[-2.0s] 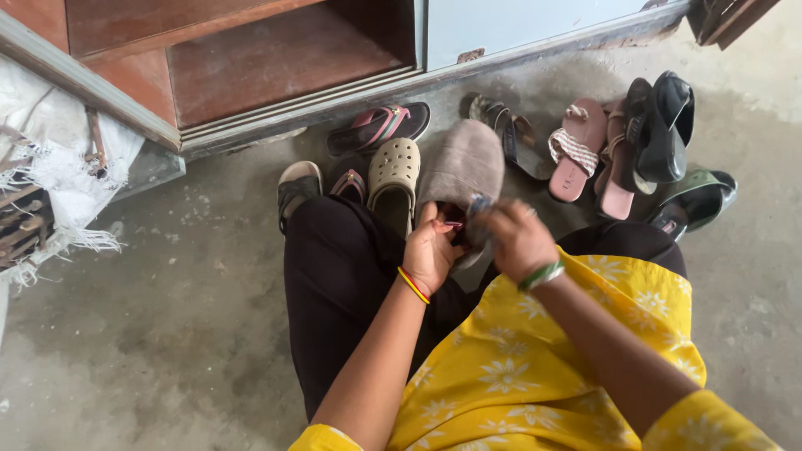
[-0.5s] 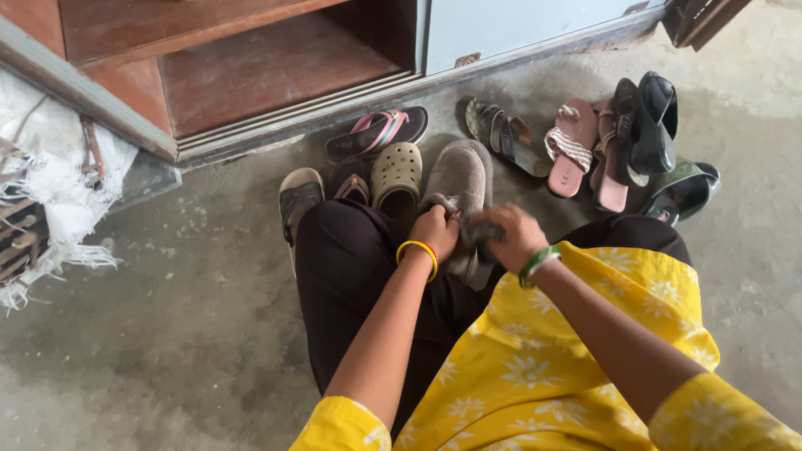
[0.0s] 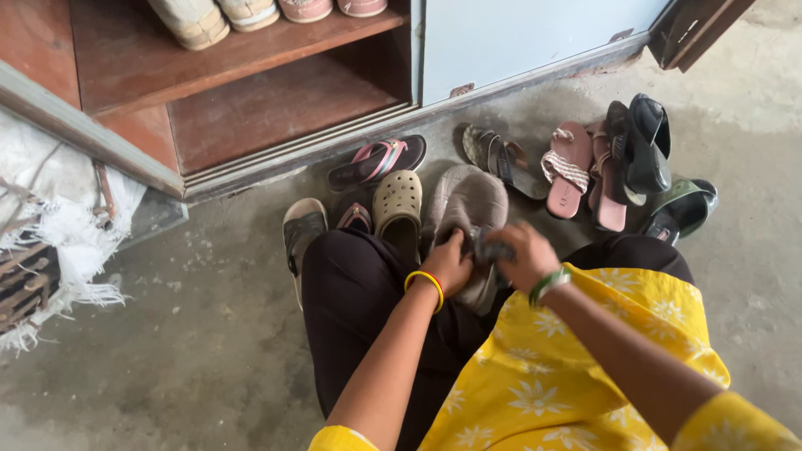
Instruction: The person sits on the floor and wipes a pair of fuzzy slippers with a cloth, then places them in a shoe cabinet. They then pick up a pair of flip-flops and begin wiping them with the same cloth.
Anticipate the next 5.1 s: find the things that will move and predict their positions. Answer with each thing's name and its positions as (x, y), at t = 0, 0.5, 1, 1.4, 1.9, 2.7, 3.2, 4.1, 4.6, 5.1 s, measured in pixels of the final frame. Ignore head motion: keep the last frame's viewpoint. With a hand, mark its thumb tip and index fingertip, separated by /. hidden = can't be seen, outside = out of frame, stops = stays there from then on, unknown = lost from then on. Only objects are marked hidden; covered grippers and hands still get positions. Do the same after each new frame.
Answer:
grey-brown fuzzy slipper: (475, 228) (499, 231) (501, 221) (511, 227) (520, 231) (525, 222) (518, 227) (492, 224) (491, 231) (508, 223)
blue-grey checked cloth: (490, 248) (496, 266) (481, 237) (481, 233) (482, 233) (477, 231) (573, 225) (500, 275) (583, 161) (517, 281)
left hand: (472, 253)/(460, 225) (497, 295)/(477, 237) (493, 292)/(485, 268) (499, 300)/(498, 273) (498, 303)/(498, 281) (501, 294)/(496, 276) (493, 266)/(495, 262) (456, 274)/(459, 253) (468, 280)/(460, 261) (509, 272)/(509, 255)
right hand: (503, 257)/(488, 236) (513, 264)/(498, 244) (514, 242)/(500, 217) (507, 231)/(493, 209) (498, 233)/(481, 216) (501, 238)/(482, 219) (578, 223)/(592, 201) (518, 270)/(502, 260) (579, 202)/(580, 198) (543, 251)/(540, 239)

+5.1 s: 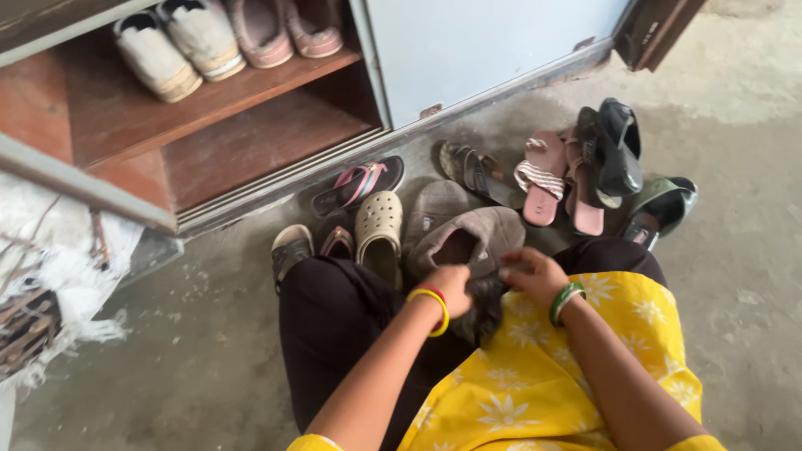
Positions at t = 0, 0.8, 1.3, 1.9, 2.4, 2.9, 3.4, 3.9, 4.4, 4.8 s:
grey-brown fuzzy slipper: (469, 243) (469, 243) (469, 243) (448, 250) (446, 245) (467, 231) (473, 241) (466, 242) (458, 238) (451, 237)
blue-grey checked cloth: (484, 301) (436, 85) (498, 259) (480, 233) (485, 222) (486, 198) (502, 220) (513, 232) (498, 247) (490, 239)
left hand: (472, 293)/(472, 276) (438, 158)/(431, 144) (494, 263)/(497, 248) (422, 269)/(398, 257) (414, 258)/(411, 249) (450, 234)/(457, 211) (466, 243)/(471, 232) (457, 251)/(465, 236) (451, 242)/(452, 231) (440, 238)/(439, 229)
right hand: (509, 268)/(507, 256) (505, 265)/(505, 259) (490, 276)/(496, 246) (488, 255)/(484, 237) (502, 238)/(496, 215) (491, 230)/(506, 192) (503, 244)/(504, 217) (503, 236)/(504, 214) (501, 258)/(491, 235) (489, 262)/(478, 244)

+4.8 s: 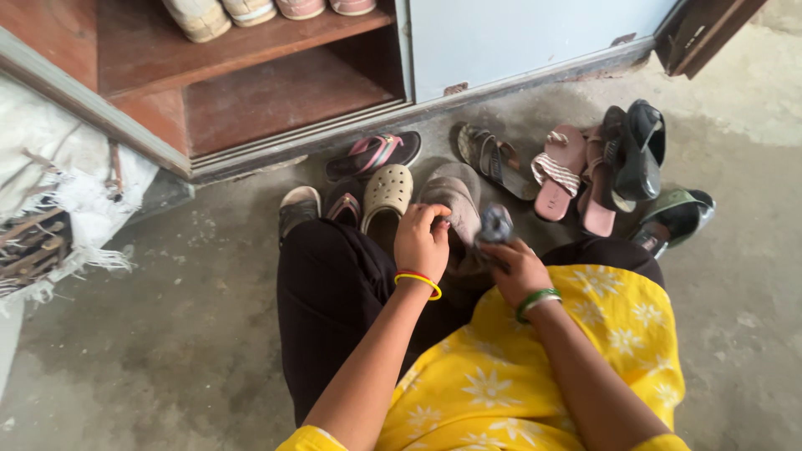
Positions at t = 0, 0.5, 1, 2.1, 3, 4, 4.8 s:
grey-brown fuzzy slipper: (456, 222) (456, 221) (448, 224) (473, 255) (475, 252) (453, 239) (436, 246)
blue-grey checked cloth: (495, 229) (493, 226) (478, 213) (492, 253) (534, 241) (508, 230) (468, 223)
left hand: (444, 221)/(445, 212) (437, 221)/(438, 213) (432, 224)/(429, 213) (461, 217)/(458, 201) (472, 227)/(471, 228) (423, 216)/(431, 218) (407, 223)/(413, 227)
right hand: (491, 253)/(482, 232) (492, 257)/(487, 239) (481, 248)/(480, 230) (495, 261)/(495, 242) (536, 230)/(542, 221) (503, 237)/(504, 217) (488, 252)/(471, 232)

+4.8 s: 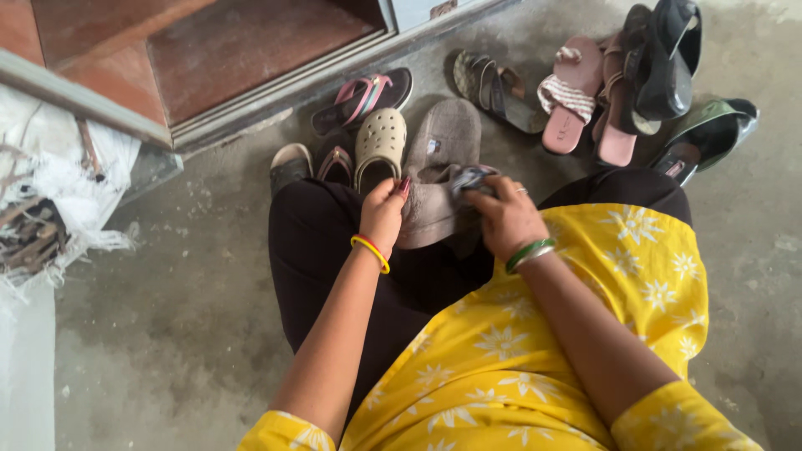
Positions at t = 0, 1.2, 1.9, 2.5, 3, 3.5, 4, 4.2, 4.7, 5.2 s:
grey-brown fuzzy slipper: (436, 213) (443, 219) (445, 205) (438, 206) (425, 200) (433, 194) (445, 199) (440, 196) (440, 171) (436, 171)
blue-grey checked cloth: (471, 183) (481, 183) (497, 193) (504, 214) (498, 200) (520, 185) (531, 168) (451, 180) (449, 178) (470, 164)
left hand: (404, 190)/(411, 194) (435, 194)/(440, 202) (424, 170)/(426, 169) (396, 174)/(399, 172) (454, 198)/(444, 200) (437, 199)/(433, 196) (443, 200)/(435, 188) (438, 199)/(437, 181) (424, 188)/(422, 171) (419, 188)/(417, 170)
right hand: (496, 213)/(475, 193) (488, 219)/(473, 201) (508, 223)/(496, 200) (511, 228)/(499, 208) (505, 214)/(500, 192) (507, 213)/(501, 190) (504, 209)/(502, 179) (482, 222)/(462, 192) (479, 213)/(461, 194) (489, 214)/(477, 193)

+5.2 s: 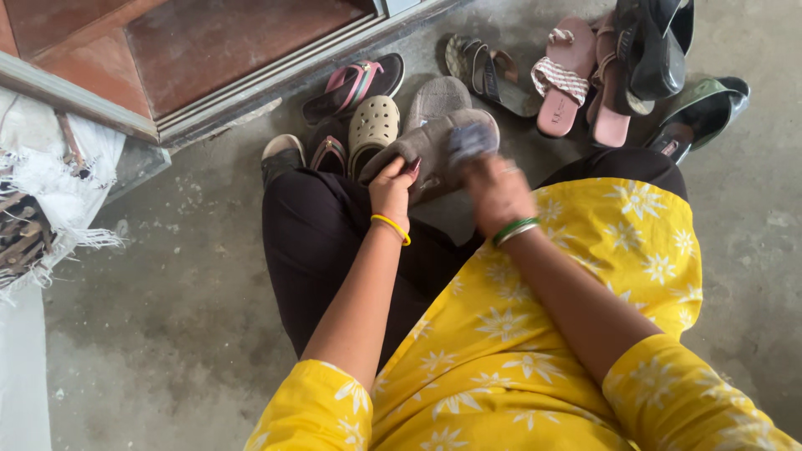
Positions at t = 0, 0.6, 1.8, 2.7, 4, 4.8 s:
grey-brown fuzzy slipper: (432, 153) (434, 149) (445, 177) (437, 162) (422, 168) (437, 165)
blue-grey checked cloth: (469, 144) (528, 133) (452, 146) (519, 143) (463, 147) (511, 175)
left hand: (416, 171)/(414, 152) (414, 170)/(411, 151) (439, 178)/(442, 165) (424, 178)/(421, 159) (427, 195)/(434, 182) (434, 199)/(439, 187)
right hand: (489, 194)/(476, 174) (507, 185)/(497, 155) (488, 185)/(471, 162) (522, 191)/(516, 153) (485, 190)/(464, 164) (508, 189)/(500, 169)

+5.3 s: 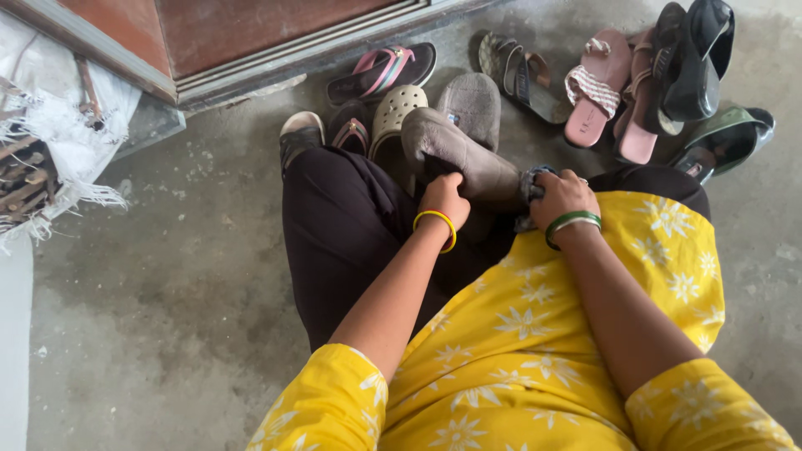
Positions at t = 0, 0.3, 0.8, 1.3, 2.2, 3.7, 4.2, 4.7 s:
grey-brown fuzzy slipper: (464, 160) (457, 157) (454, 155) (451, 154) (487, 150) (475, 160) (484, 164) (484, 176)
blue-grey checked cloth: (535, 188) (504, 168) (498, 159) (502, 159) (538, 146) (458, 189) (482, 160) (482, 160)
left hand: (457, 197)/(462, 182) (458, 199)/(463, 185) (458, 202)/(463, 186) (460, 199)/(465, 184) (474, 157)/(469, 144) (451, 158)/(452, 147) (452, 167)/(455, 155) (454, 173)/(457, 162)
right hand: (533, 201)/(531, 181) (514, 203)/(506, 178) (514, 199)/(502, 171) (517, 198)/(507, 170) (535, 190)/(535, 158) (468, 231)/(452, 211) (503, 192)/(490, 175) (502, 198)/(490, 173)

